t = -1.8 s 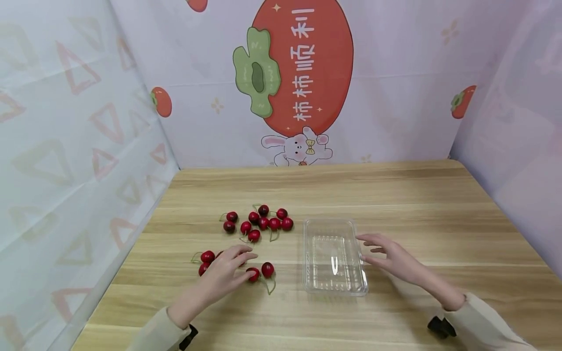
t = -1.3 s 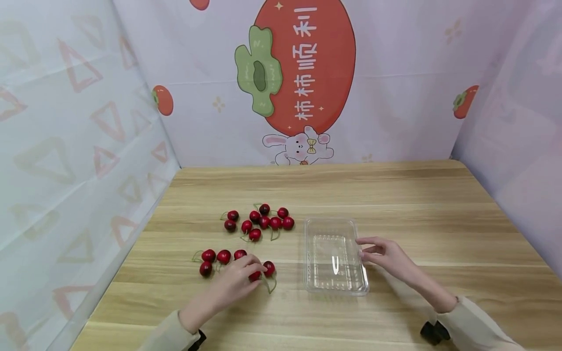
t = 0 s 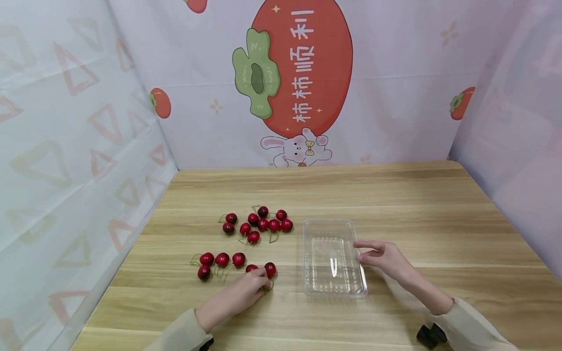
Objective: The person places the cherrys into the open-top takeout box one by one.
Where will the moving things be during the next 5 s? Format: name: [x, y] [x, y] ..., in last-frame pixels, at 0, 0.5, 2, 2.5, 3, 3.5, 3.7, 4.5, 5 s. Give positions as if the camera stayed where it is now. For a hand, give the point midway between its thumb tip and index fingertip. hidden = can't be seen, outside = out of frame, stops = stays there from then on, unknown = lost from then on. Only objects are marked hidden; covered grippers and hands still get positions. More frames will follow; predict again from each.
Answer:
pair of red cherries: [261, 270] [261, 266] [281, 251] [294, 241] [307, 239] [313, 240] stops
left hand: [267, 294] [268, 290] [290, 246] [296, 233] [306, 230] [310, 231] stops

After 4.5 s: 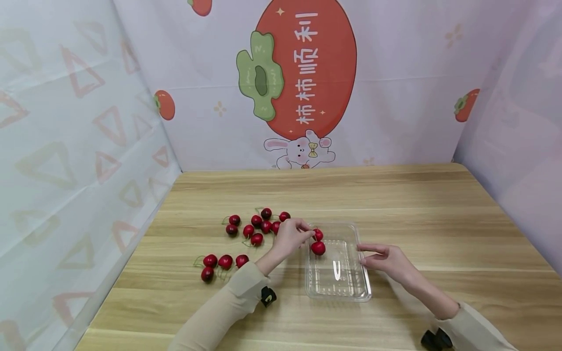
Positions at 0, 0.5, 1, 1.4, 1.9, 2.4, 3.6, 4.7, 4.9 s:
left hand: [314, 234] [314, 233] [314, 234] [310, 233] [290, 222] [270, 212] [273, 217] [277, 219] [279, 220]

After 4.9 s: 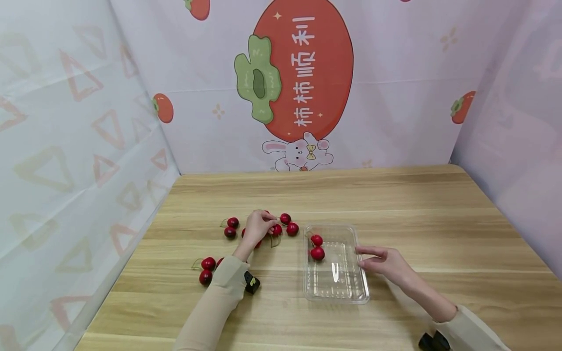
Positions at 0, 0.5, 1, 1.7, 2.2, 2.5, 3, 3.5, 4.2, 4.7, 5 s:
pair of red cherries: [289, 224] [288, 225] [286, 221] [295, 215] [308, 224] [316, 230] [325, 237] [326, 242] [329, 244] [331, 248] [332, 249]
left hand: [277, 222] [278, 221] [279, 216] [287, 210] [301, 217] [310, 221] [319, 229] [323, 234] [323, 236] stops

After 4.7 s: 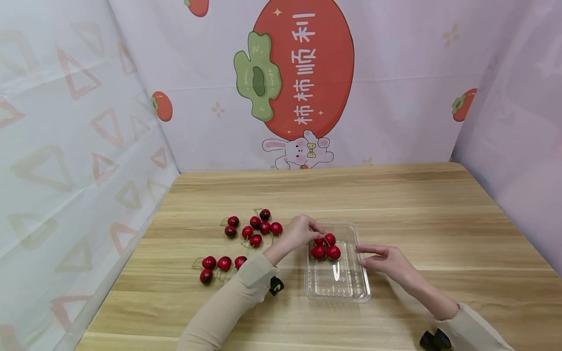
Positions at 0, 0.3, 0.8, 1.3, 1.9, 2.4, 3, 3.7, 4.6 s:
left hand: [324, 237] [324, 237] [318, 234] [300, 228] [283, 235] [277, 239] stops

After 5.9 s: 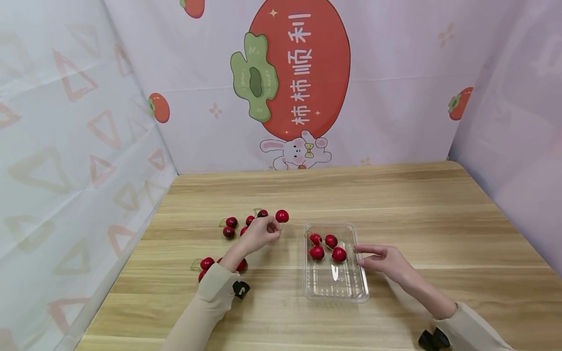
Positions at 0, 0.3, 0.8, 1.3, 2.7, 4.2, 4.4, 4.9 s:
pair of red cherries: [274, 217] [278, 217] [294, 218] [308, 227] [318, 265] [321, 273] stops
left hand: [280, 234] [283, 233] [296, 236] [308, 247] [313, 277] [273, 248] [259, 244] [243, 247]

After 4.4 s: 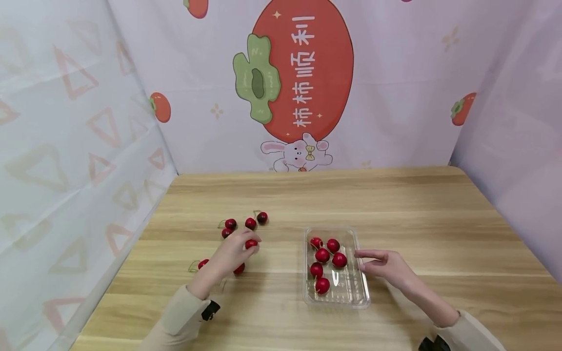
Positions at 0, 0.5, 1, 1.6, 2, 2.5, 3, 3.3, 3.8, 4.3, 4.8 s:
pair of red cherries: [249, 242] [249, 242] [249, 242] [249, 242] [250, 241] [258, 237] [270, 241] [279, 245] [298, 250] [317, 259] [323, 264]
left hand: [259, 247] [242, 250] [239, 250] [240, 251] [242, 253] [249, 252] [259, 256] [267, 262] [286, 266] [305, 273] [312, 278]

